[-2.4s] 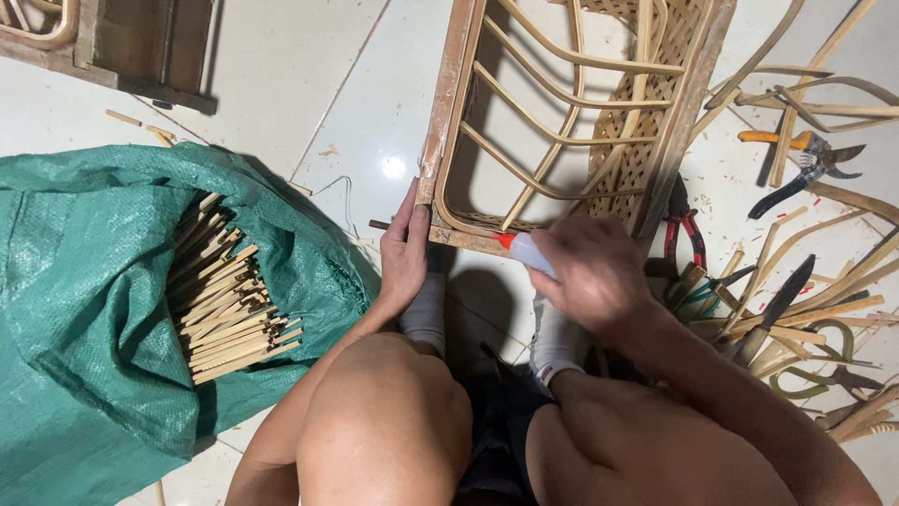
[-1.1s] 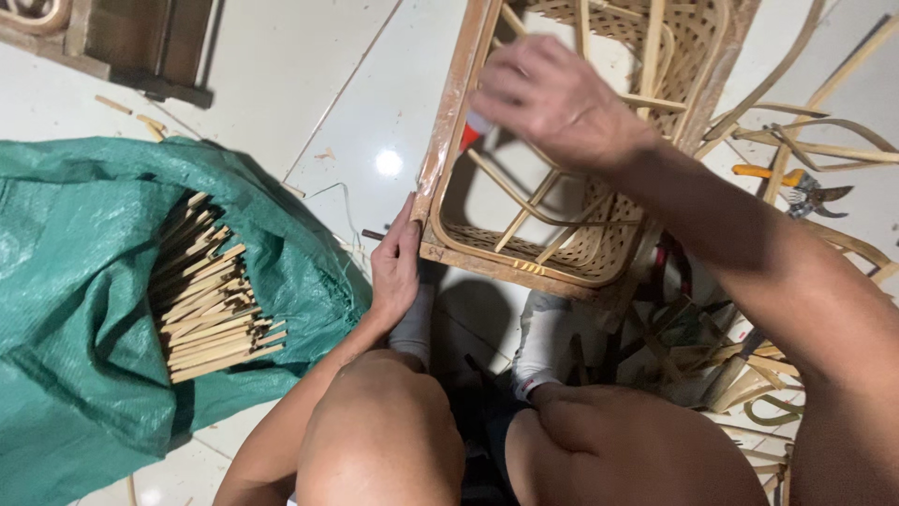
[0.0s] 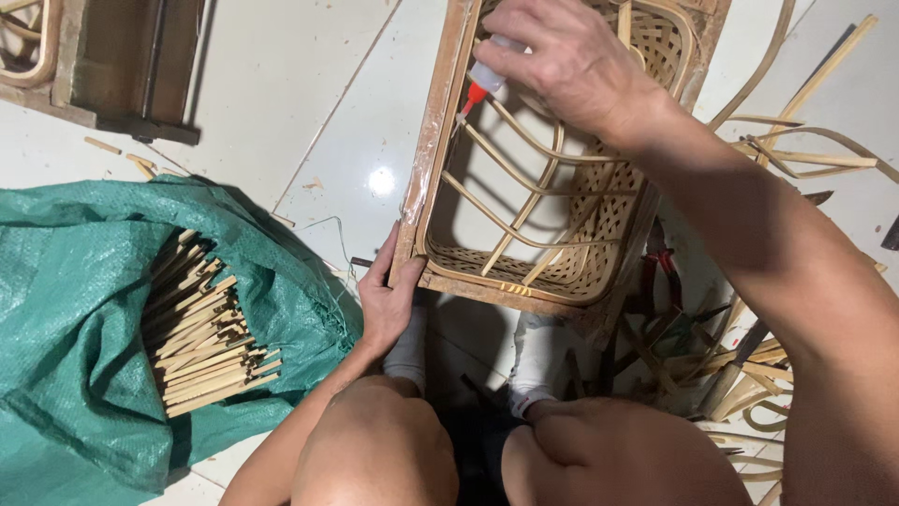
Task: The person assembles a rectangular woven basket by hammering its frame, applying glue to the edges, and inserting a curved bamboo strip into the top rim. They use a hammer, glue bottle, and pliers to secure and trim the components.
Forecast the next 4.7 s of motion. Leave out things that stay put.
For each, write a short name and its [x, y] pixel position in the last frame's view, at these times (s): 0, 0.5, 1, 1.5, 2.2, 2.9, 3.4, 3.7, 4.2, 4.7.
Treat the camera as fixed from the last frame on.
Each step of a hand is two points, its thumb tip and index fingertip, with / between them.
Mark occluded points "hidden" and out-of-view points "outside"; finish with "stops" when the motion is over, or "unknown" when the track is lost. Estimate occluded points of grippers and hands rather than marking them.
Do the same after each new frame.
glue bottle with red nozzle: [487, 74] [474, 86] [496, 5] outside hidden hidden outside outside outside [735, 10]
left hand: [416, 261]/[397, 226] [419, 258]/[400, 223] [416, 257]/[397, 223] [415, 256]/[398, 221] [413, 255]/[398, 220] [417, 254]/[399, 219] [418, 253]/[402, 218] [418, 252]/[401, 218] [415, 250]/[400, 217] [404, 244]/[392, 213]
right hand: [507, 65]/[486, 50] [496, 62]/[471, 52] [530, 1]/outside outside unknown

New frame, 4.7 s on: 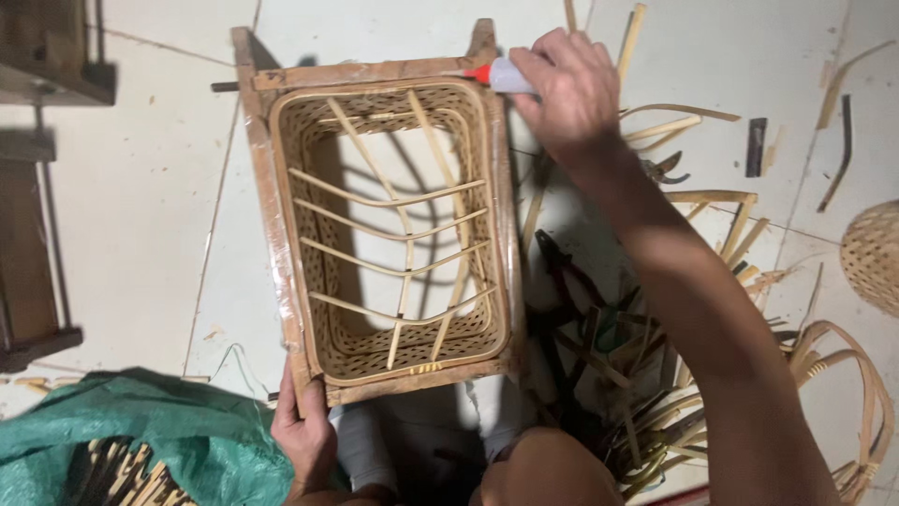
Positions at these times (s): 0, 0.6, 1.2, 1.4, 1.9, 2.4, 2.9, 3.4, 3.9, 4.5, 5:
glue bottle with red nozzle: [504, 76] [505, 76] [511, 195] [511, 194] [511, 237] [523, 290] [527, 327] [524, 349] [531, 378] [520, 380] [486, 382]
left hand: [314, 382]/[293, 355] [311, 379]/[293, 353] [308, 378]/[292, 350] [309, 377]/[291, 350] [309, 375]/[292, 349] [314, 369]/[298, 343] [316, 372]/[299, 346] [320, 372]/[298, 345] [318, 371]/[298, 345] [325, 370]/[296, 339] [344, 376]/[305, 333]
right hand: [506, 80]/[510, 51] [526, 88]/[520, 57] [512, 191]/[507, 208] [511, 188]/[507, 209] [511, 236]/[510, 253] [523, 291]/[519, 302] [525, 323]/[520, 331] [522, 351]/[518, 350] [532, 391]/[534, 359] [526, 392]/[523, 363] [495, 389]/[489, 367]

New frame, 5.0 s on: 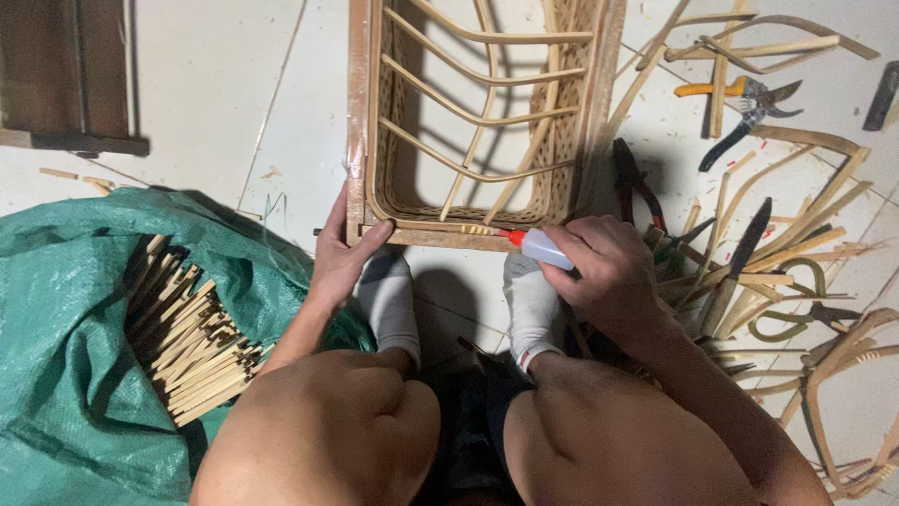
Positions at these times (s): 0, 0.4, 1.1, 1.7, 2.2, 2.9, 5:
glue bottle with red nozzle: [541, 249] [512, 242] [463, 234] [430, 151] [360, 124] [362, 77] outside
left hand: [388, 227]/[355, 180] [383, 225]/[350, 179] [373, 218]/[345, 177] [360, 209]/[344, 178] stops
right hand: [547, 260]/[549, 231] [521, 254]/[519, 223] [468, 255]/[467, 214] [446, 162]/[427, 129] [376, 109]/[343, 96] [375, 54]/[343, 42] outside

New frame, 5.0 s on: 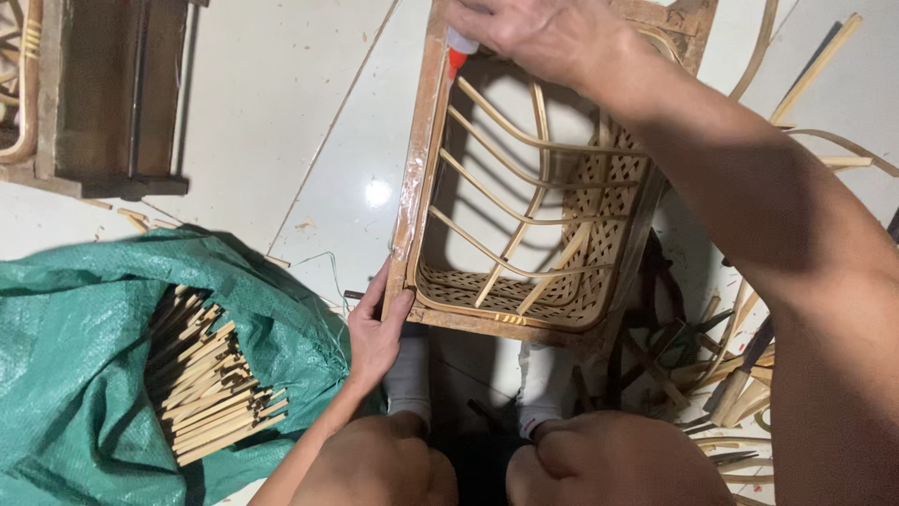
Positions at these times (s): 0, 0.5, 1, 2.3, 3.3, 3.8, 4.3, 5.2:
glue bottle with red nozzle: [462, 42] outside outside [618, 229] [625, 186] [484, 143] [431, 153] [718, 108]
left hand: [407, 294]/[391, 259] [404, 296]/[389, 261] [400, 298]/[386, 263] [391, 155]/[413, 183] [369, 142]/[402, 146] [329, 149]/[385, 147] [328, 146]/[385, 146] [428, 17]/[456, 49]
right hand: [500, 15]/[460, 6] outside outside [643, 230]/[627, 236] [642, 188]/[629, 197] [495, 140]/[484, 119] [453, 137]/[422, 128] [707, 110]/[730, 100]

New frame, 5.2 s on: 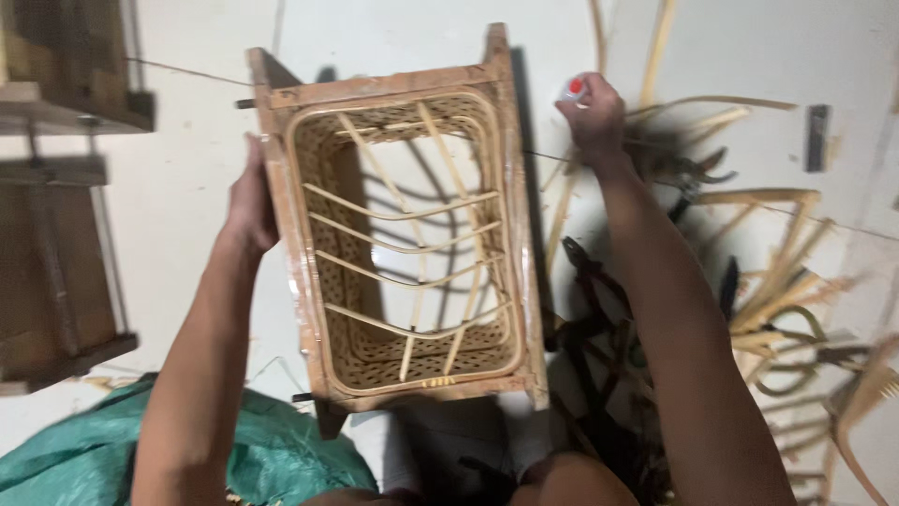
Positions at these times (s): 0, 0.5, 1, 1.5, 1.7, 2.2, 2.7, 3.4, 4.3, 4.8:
woven basket in wooden mold frame: [407, 239] [404, 248] [363, 164] [356, 190] [363, 212] [336, 213] [369, 221] [374, 223] [371, 218] [394, 213]
dark-bladed knife with wooden handle: [728, 292] [728, 292] [728, 292] [728, 292] [728, 292] [728, 292] [716, 317] [605, 380] [526, 361] [607, 377]
left hand: [247, 137]/[300, 144] [260, 100]/[303, 113] outside [246, 389]/[261, 345] [342, 399]/[326, 374] [356, 440]/[339, 418] [473, 376]/[446, 330] [473, 378]/[459, 329] [470, 370]/[468, 329] [476, 368]/[472, 336]
right hand: [558, 103]/[573, 87] [510, 127]/[488, 135] [636, 19]/outside [514, 362]/[527, 285] [495, 377]/[499, 350] [568, 369]/[576, 352] [701, 330]/[714, 332] [567, 387]/[538, 357] [530, 383]/[529, 370] [576, 395]/[559, 348]

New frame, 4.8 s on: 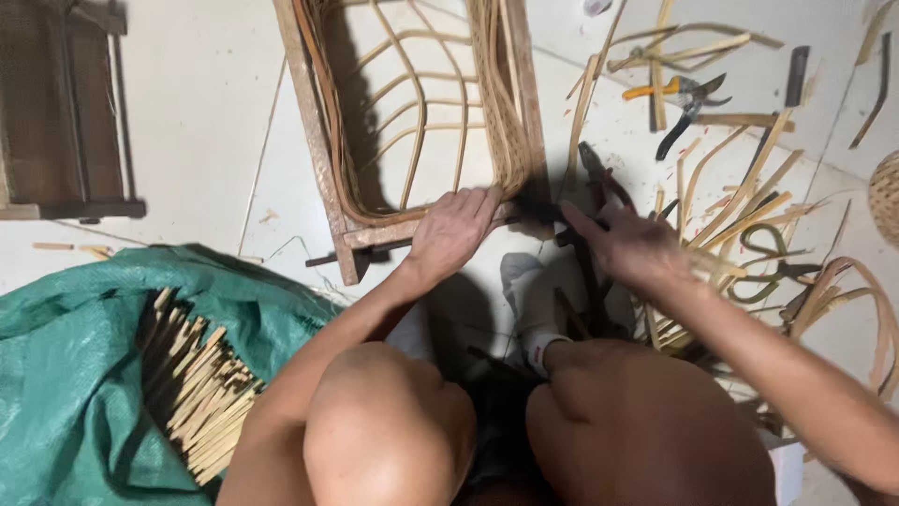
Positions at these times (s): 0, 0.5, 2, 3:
woven basket in wooden mold frame: [414, 98] [406, 104] [388, 87] [407, 91]
dark-bladed knife with wooden handle: [618, 235] [628, 214] [445, 237] [212, 116]
left hand: [493, 226]/[491, 191] [438, 259]/[412, 193] [316, 222]/[272, 191] [308, 214]/[266, 202]
right hand: [590, 241]/[574, 205] [623, 229]/[617, 199] [383, 275]/[347, 242] [204, 162]/[215, 155]

